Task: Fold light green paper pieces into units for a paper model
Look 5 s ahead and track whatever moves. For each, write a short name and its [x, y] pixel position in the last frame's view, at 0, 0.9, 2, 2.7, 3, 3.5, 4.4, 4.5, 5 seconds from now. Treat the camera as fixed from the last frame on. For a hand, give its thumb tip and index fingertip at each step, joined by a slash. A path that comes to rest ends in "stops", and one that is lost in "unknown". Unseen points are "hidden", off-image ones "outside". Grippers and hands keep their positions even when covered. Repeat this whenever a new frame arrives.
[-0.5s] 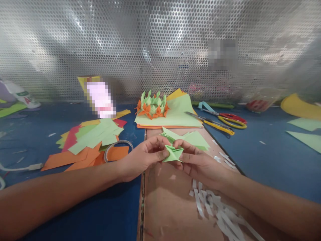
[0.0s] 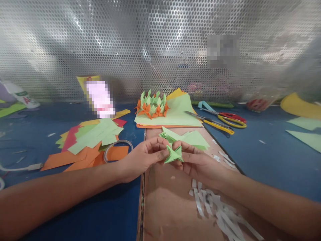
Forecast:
right hand: [178, 153]/[177, 149] [178, 156]/[177, 153] [176, 153]/[178, 152] [173, 156]/[175, 153] [173, 155]/[175, 154] [173, 156]/[176, 154] [171, 160]/[176, 158] [171, 157]/[177, 157] [172, 157]/[177, 158]

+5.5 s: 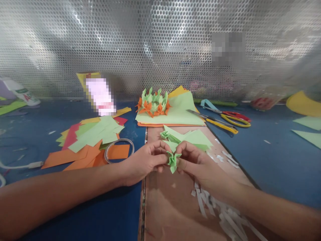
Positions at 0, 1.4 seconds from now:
left hand: [174, 158]/[169, 155] [174, 159]/[174, 149]

